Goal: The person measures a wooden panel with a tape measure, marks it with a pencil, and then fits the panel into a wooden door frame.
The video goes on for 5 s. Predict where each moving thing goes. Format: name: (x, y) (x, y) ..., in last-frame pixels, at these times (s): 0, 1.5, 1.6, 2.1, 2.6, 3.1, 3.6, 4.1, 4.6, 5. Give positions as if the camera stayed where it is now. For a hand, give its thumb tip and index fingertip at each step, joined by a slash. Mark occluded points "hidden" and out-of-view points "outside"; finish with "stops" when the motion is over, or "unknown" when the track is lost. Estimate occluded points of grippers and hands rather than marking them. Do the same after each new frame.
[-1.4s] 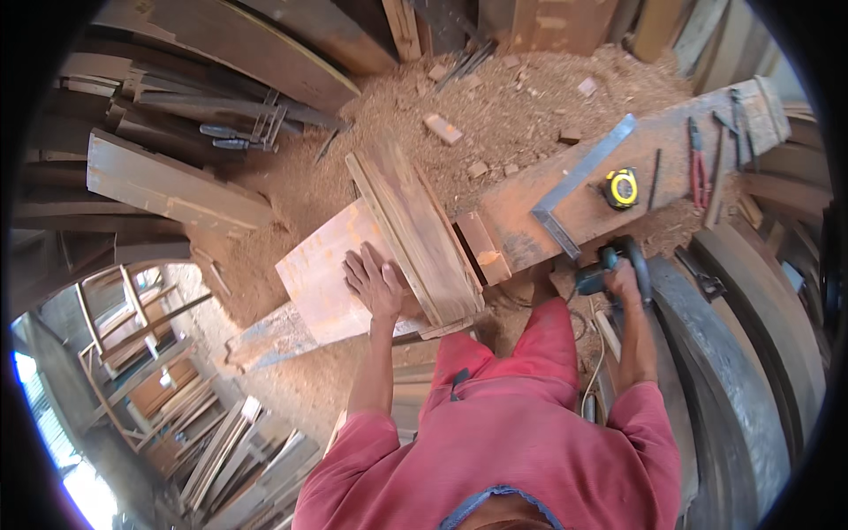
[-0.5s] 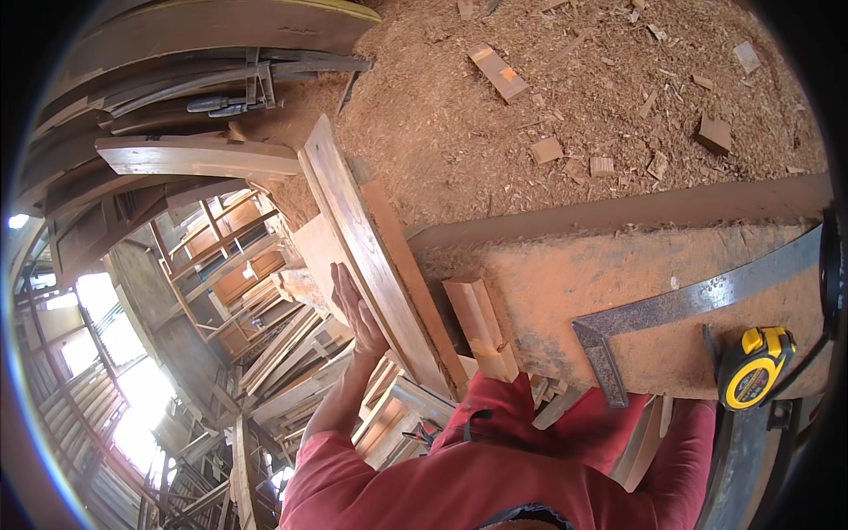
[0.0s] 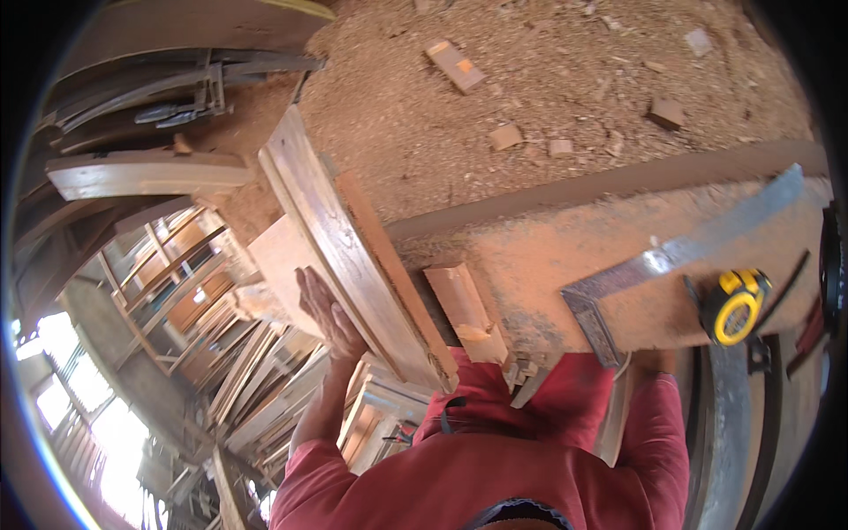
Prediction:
wooden panel with filler patches: (289, 265) (289, 265) (289, 265) (289, 265) (289, 265) (289, 265) (289, 265) (323, 259) (330, 265) (332, 253)
small wooden offcut: (466, 313) hidden hidden (617, 40) (289, 384) (322, 346) (166, 327) hidden hidden hidden
left hand: (338, 305)/(313, 272) (369, 290)/(336, 253) (371, 294)/(339, 258) (373, 292)/(335, 260) (334, 326)/(328, 257) (310, 345)/(320, 331) (169, 337)/(176, 317) (362, 310)/(334, 276) (382, 328)/(358, 296) (406, 323)/(387, 299)
right hand: (653, 281)/(659, 281) (476, 72)/(491, 68) (479, 72)/(493, 69) (617, 59)/(624, 53) (283, 369)/(286, 339) (304, 377)/(305, 348) (338, 335)/(347, 305) (368, 346)/(381, 320) (421, 372)/(448, 353) (469, 347)/(494, 329)

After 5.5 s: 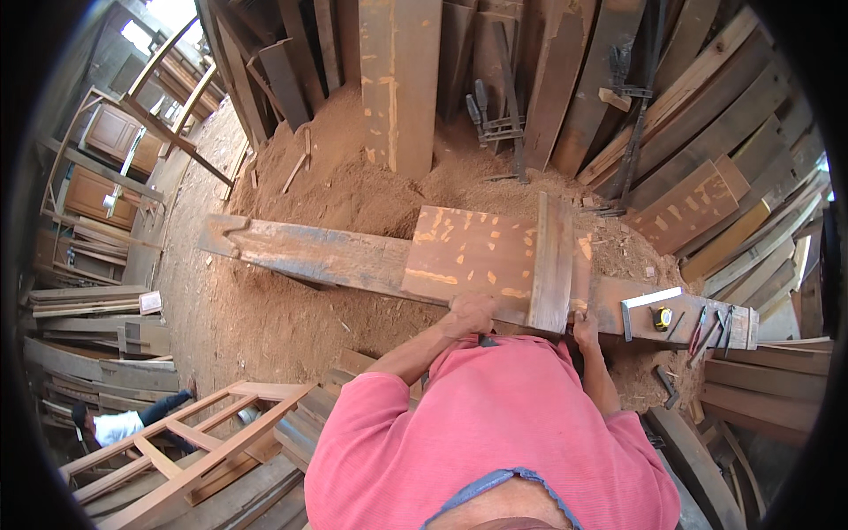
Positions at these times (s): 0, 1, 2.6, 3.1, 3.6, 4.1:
wooden saw guide with crosspiece: (553, 262) (337, 240) stops
yellow and black tape measure: (661, 318) (661, 318) (618, 298) (609, 291) (547, 236) (607, 243)
left hand: (488, 319)/(492, 306) (369, 290)/(349, 274) (571, 300)/(568, 305) (455, 252)/(452, 252) (496, 275)/(469, 260) (491, 278)/(465, 261)
right hand: (578, 311)/(576, 315) (582, 323)/(591, 323) (624, 288)/(612, 283) (600, 299)/(595, 286) (543, 244)/(542, 232) (604, 251)/(599, 236)

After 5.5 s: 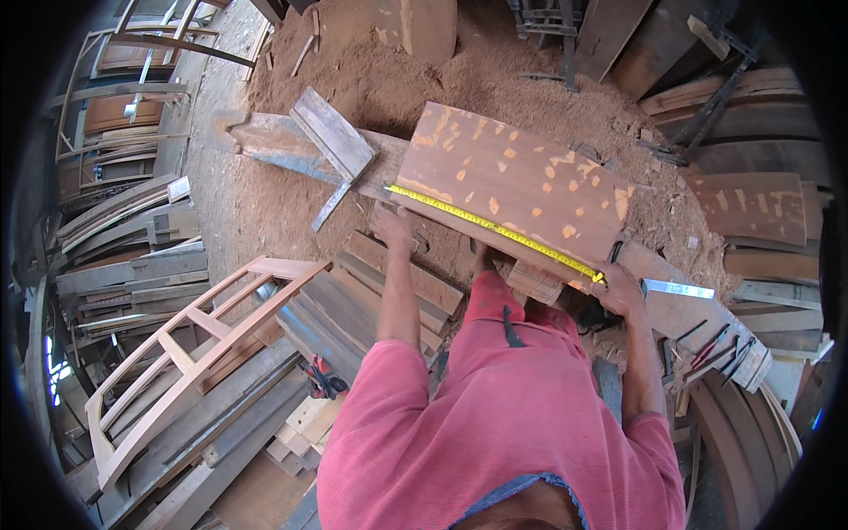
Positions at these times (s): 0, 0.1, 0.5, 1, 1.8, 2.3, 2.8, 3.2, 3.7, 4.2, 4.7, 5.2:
yellow and black tape measure: (600, 278) (604, 287) (610, 298) (609, 297) (665, 317) (676, 318) stops
metal try square: (666, 288) (666, 288) (666, 288) (666, 288) (666, 288) (667, 285) (669, 318) (602, 270) (603, 266) (600, 259) stops
left hand: (401, 208)/(378, 200) (388, 204)/(373, 195) (389, 194)/(386, 190) (386, 194)/(384, 188) (499, 208)/(481, 180) (500, 206)/(480, 178) (500, 210)/(484, 178) (504, 212)/(494, 176) stops
right hand: (597, 287)/(597, 266) (600, 295)/(601, 273) (604, 307)/(606, 283) (602, 306)/(606, 284) (659, 320)/(672, 307) (629, 296)/(646, 294) (631, 327)/(637, 327) (574, 296)/(573, 294) (572, 291)/(574, 290) (571, 287)/(574, 284) (569, 284)/(572, 282) (566, 282)/(569, 278)

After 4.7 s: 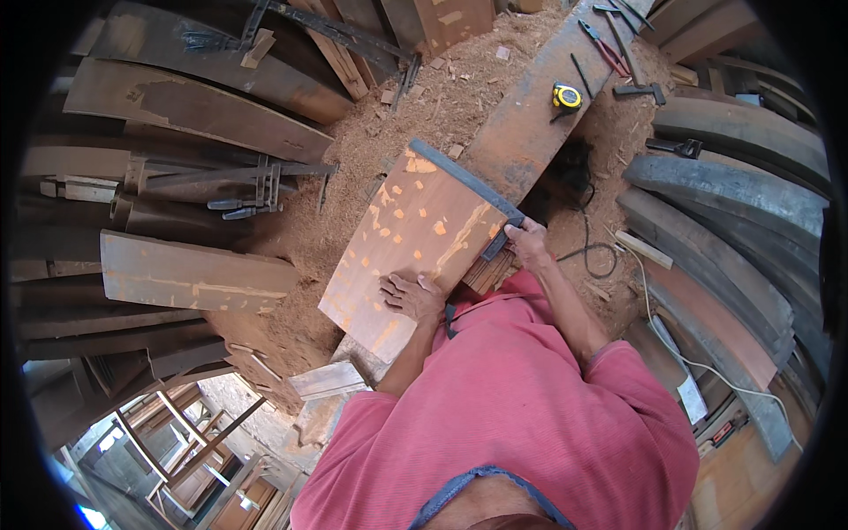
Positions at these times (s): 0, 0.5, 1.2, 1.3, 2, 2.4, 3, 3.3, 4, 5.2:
wooden panel with filler patches: (413, 249) (413, 249) (413, 249) (413, 249) (400, 243) (325, 258) (292, 294) (283, 280) (295, 308) (319, 372)
metal try square: (481, 189) (480, 188) (541, 136) (538, 138) (486, 166) (245, 207) (201, 338) (327, 98) (502, 145) (503, 128)
left hand: (423, 277)/(389, 276) (423, 277)/(389, 276) (400, 261)/(365, 253) (379, 252)/(343, 246) (338, 234)/(350, 240) (274, 268)/(292, 242) (245, 275)/(256, 255) (239, 269)/(248, 256) (237, 303)/(247, 285) (312, 406)/(300, 386)
right hand: (507, 226)/(505, 222) (505, 227)/(503, 222) (549, 172)/(548, 169) (547, 174)/(547, 172) (510, 201)/(496, 202) (350, 312)/(323, 322) (271, 379)/(257, 381) (380, 183)/(369, 164) (506, 185)/(507, 179) (350, 344)/(331, 319)

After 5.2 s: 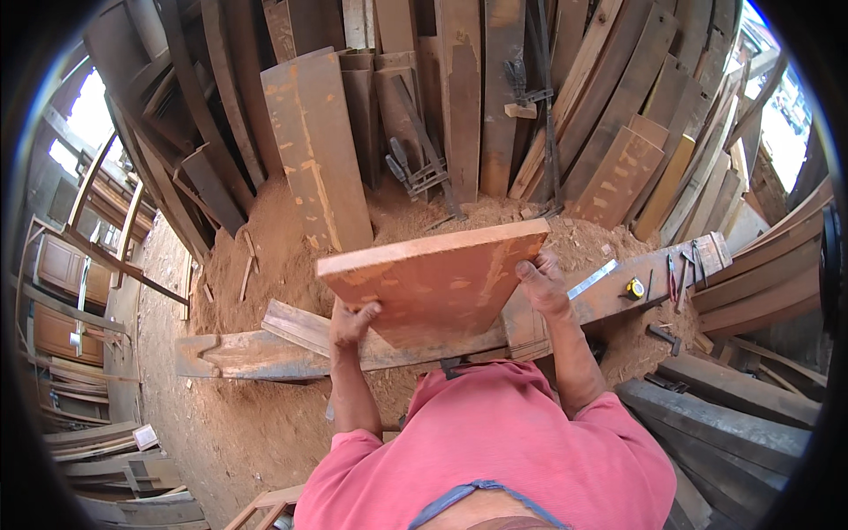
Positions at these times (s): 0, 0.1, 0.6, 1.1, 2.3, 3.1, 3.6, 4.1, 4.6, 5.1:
wooden panel with filler patches: (435, 281) (452, 289) (528, 288) (510, 292) (267, 495) (244, 450) (207, 466) (212, 479) (202, 503) (219, 527)
wooden saw guide with crosspiece: (297, 327) (297, 327) (297, 327) (297, 327) (311, 320) (307, 313) (297, 295) hidden hidden hidden
left hand: (376, 305)/(375, 285) (399, 330)/(397, 308) (517, 372)/(515, 340) (479, 369)/(465, 345) (254, 519)/(257, 521) (236, 474)/(240, 477) (210, 491)/(216, 494) (209, 500)/(217, 505) (213, 524)/(223, 528) (295, 509)/(299, 501)
right hand: (524, 265)/(507, 251) (539, 258)/(521, 246) (556, 225)/(530, 224) (523, 229)/(510, 223) (352, 358)/(342, 356) (300, 352)/(289, 339) (288, 353)/(287, 340) (183, 446)/(192, 451) (171, 495)/(178, 494) (189, 527)/(194, 526)

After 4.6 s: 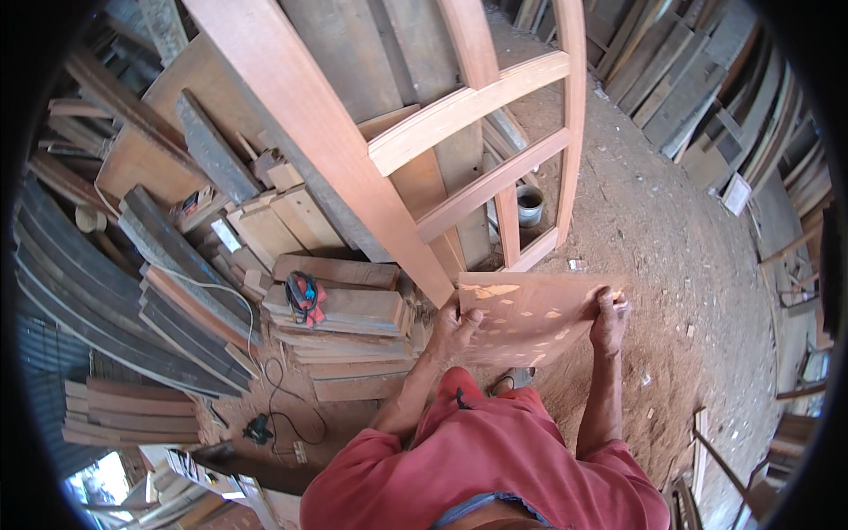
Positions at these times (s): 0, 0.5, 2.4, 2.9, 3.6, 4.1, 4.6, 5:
wooden panel with filler patches: (533, 315) (505, 265) (473, 235) (474, 238) (468, 243) (439, 239) (427, 244) (458, 230)
left hand: (477, 308)/(475, 294) (429, 328)/(437, 331) (470, 294)/(477, 291) (469, 296)/(477, 291) (463, 299)/(470, 294) (458, 303)/(461, 302) stops
right hand: (604, 293)/(597, 292) (558, 232)/(558, 232) (509, 205)/(511, 198) (507, 208)/(509, 194) (503, 207)/(505, 193) (522, 239)/(521, 238) (508, 270)/(511, 272) (517, 262)/(519, 260)

